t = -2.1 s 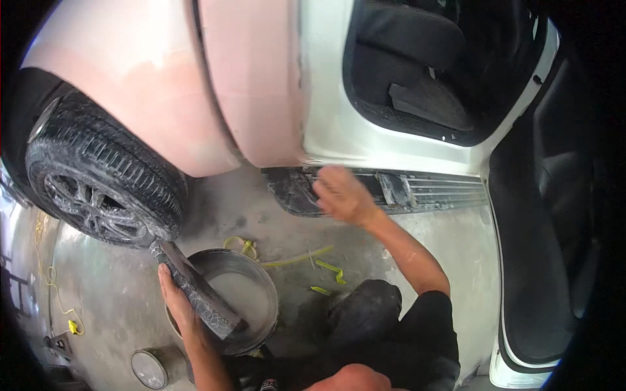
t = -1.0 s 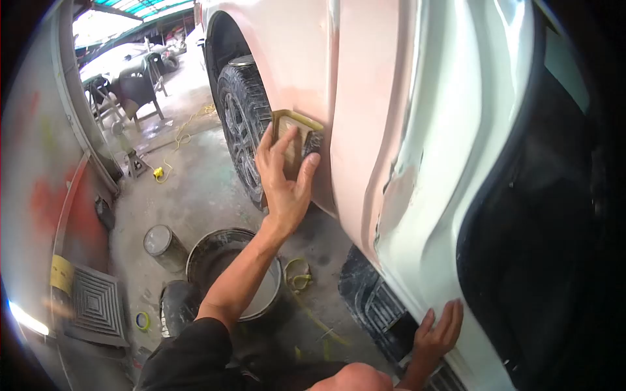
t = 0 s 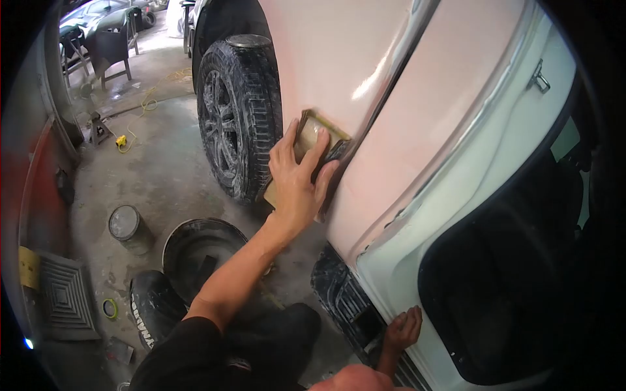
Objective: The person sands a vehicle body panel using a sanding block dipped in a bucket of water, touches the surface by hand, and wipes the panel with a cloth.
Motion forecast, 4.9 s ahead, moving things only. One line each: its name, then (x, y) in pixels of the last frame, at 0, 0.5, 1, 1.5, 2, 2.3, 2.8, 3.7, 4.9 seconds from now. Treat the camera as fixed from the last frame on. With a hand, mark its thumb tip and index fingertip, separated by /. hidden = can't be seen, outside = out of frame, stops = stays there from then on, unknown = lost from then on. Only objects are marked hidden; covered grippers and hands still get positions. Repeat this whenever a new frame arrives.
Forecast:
long wooden sanding block with sandpaper: (313, 152) (315, 169) (326, 130) (319, 159) (327, 119) (332, 112) (323, 155) (316, 169) (322, 136)
left hand: (329, 166)/(324, 131) (327, 184)/(322, 153) (338, 146)/(336, 113) (329, 171)/(328, 142) (336, 141)/(335, 107) (342, 128)/(339, 93) (332, 167)/(331, 135) (324, 185)/(325, 155) (332, 154)/(331, 121)

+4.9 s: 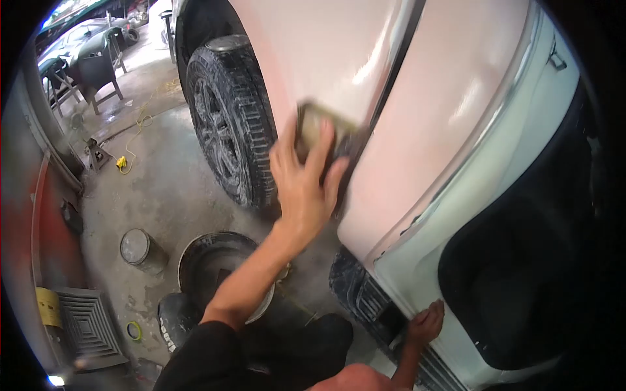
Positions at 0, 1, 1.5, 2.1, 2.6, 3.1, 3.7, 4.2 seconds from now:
long wooden sanding block with sandpaper: (321, 142) (305, 142) (319, 119) (323, 148) (327, 99) (272, 261) (276, 288) (279, 282)
left hand: (335, 160)/(328, 124) (323, 156)/(311, 120) (343, 143)/(337, 100) (345, 163)/(339, 126) (354, 123)/(345, 74) (281, 264)/(271, 239) (369, 145)/(355, 74) (330, 206)/(326, 165)
right hand: (429, 310)/(434, 305) (430, 310)/(434, 303) (430, 307)/(434, 303) (430, 310)/(435, 305) (428, 310)/(433, 305) (303, 293)/(300, 280) (301, 273)/(285, 272) (304, 270)/(287, 268)

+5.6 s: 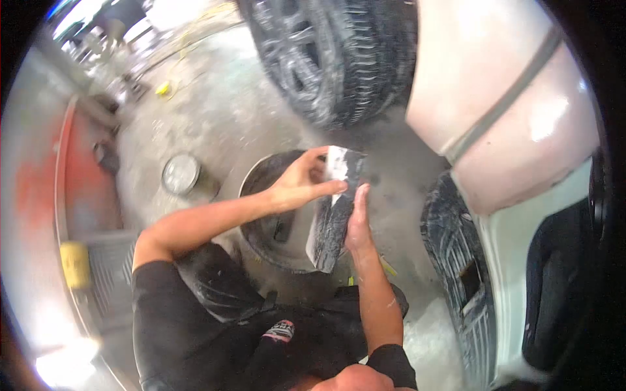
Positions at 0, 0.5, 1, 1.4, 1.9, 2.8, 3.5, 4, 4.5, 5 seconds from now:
long wooden sanding block with sandpaper: (333, 208) (330, 180) (329, 241) (361, 234) (354, 222) (359, 228) (358, 229) (351, 232) (422, 40) (452, 24)
light blue cloth: hidden hidden hidden hidden hidden hidden (300, 238) (343, 150) hidden hidden
left hand: (341, 186)/(334, 153) (313, 141)/(314, 117) (312, 256)/(317, 249) (288, 240)/(295, 229) (292, 222)/(288, 214) (280, 225)/(280, 226) (311, 234)/(308, 240) (360, 161)/(364, 165) unknown
right hand: (369, 185)/(334, 179) (372, 162)/(325, 147) (339, 215)/(363, 219) (337, 217)/(366, 206) (335, 216)/(361, 201) (338, 216)/(367, 203) (335, 212)/(363, 200) (350, 203)/(382, 213) (408, 24)/(472, 53) (432, 7)/(485, 32)

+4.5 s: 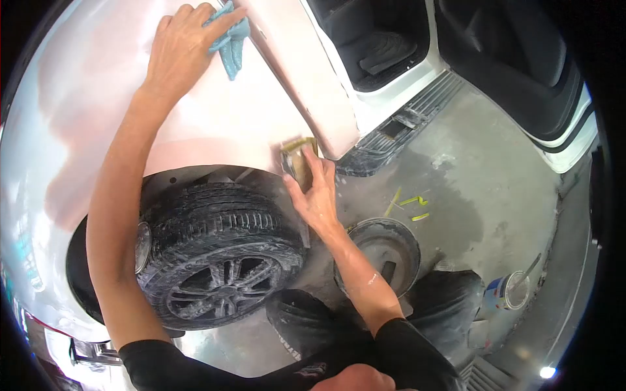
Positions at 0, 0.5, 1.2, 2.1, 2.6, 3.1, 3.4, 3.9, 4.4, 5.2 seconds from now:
long wooden sanding block with sandpaper: (301, 174) (287, 155) (286, 149) (284, 146) (286, 137) (278, 158) (276, 156) (288, 147) (281, 140) (274, 139)
light blue cloth: (229, 37) (238, 53) (238, 58) (237, 55) (238, 56) (239, 55) (240, 51) (241, 47) (240, 54) (238, 59)
left hand: (214, 44)/(229, 24) (235, 55)/(238, 39) (243, 58)/(239, 43) (240, 54)/(237, 40) (241, 50)/(236, 38) (243, 53)/(240, 38) (242, 52)/(241, 38) (239, 48)/(242, 33) (244, 47)/(243, 36) (246, 50)/(245, 38)
right hand: (288, 180)/(308, 148) (273, 163)/(291, 136) (273, 150)/(291, 127) (274, 152)/(288, 121) (275, 151)/(288, 120) (267, 158)/(284, 133) (264, 158)/(285, 133) (274, 157)/(292, 130) (271, 162)/(273, 133) (273, 166)/(270, 135)

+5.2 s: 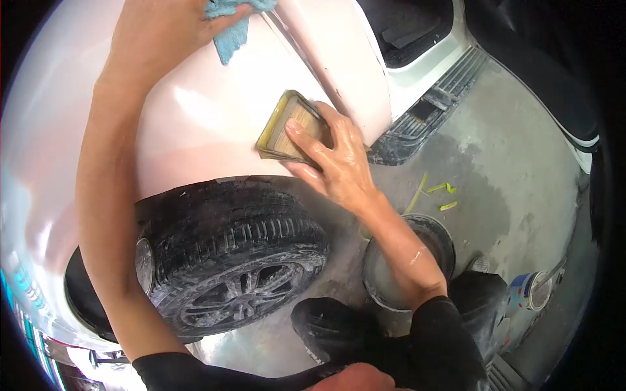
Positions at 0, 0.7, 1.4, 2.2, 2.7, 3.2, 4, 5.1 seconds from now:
long wooden sanding block with sandpaper: (296, 135) (277, 142) (340, 167) (304, 145) (328, 159) (322, 124) (319, 123) (335, 138)
light blue cloth: (233, 22) (232, 21) (230, 26) (231, 39) (230, 30) (231, 24) (237, 5) (236, 6)
right hand: (295, 172)/(291, 131) (277, 178)/(260, 139) (330, 192)/(331, 158) (300, 177)/(289, 139) (317, 186)/(320, 146) (301, 149)/(322, 107) (305, 141)/(317, 97) (324, 160)/(334, 119)

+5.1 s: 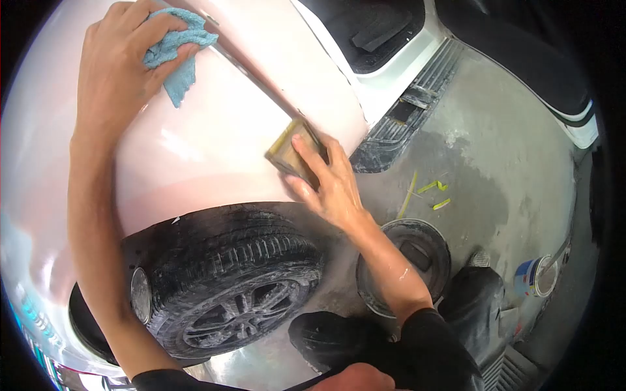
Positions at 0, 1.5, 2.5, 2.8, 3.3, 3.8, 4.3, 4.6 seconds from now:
long wooden sanding block with sandpaper: (300, 158) (288, 168) (296, 179) (326, 203) (291, 192) (285, 174) (265, 209) (263, 206)
light blue cloth: (178, 49) (177, 65) (179, 83) (179, 77) (188, 54) stops
left hand: (178, 44)/(176, 22) (186, 47)/(173, 31) (185, 43)/(171, 34) (187, 46)/(178, 34) (192, 45)/(186, 33) (188, 46)/(182, 26) stops
right hand: (293, 181)/(297, 139) (278, 194)/(261, 161) (289, 202)/(284, 167) (311, 210)/(330, 177) (274, 193)/(296, 165) (273, 183)/(299, 148) (250, 195)/(284, 156) (249, 187)/(282, 154)

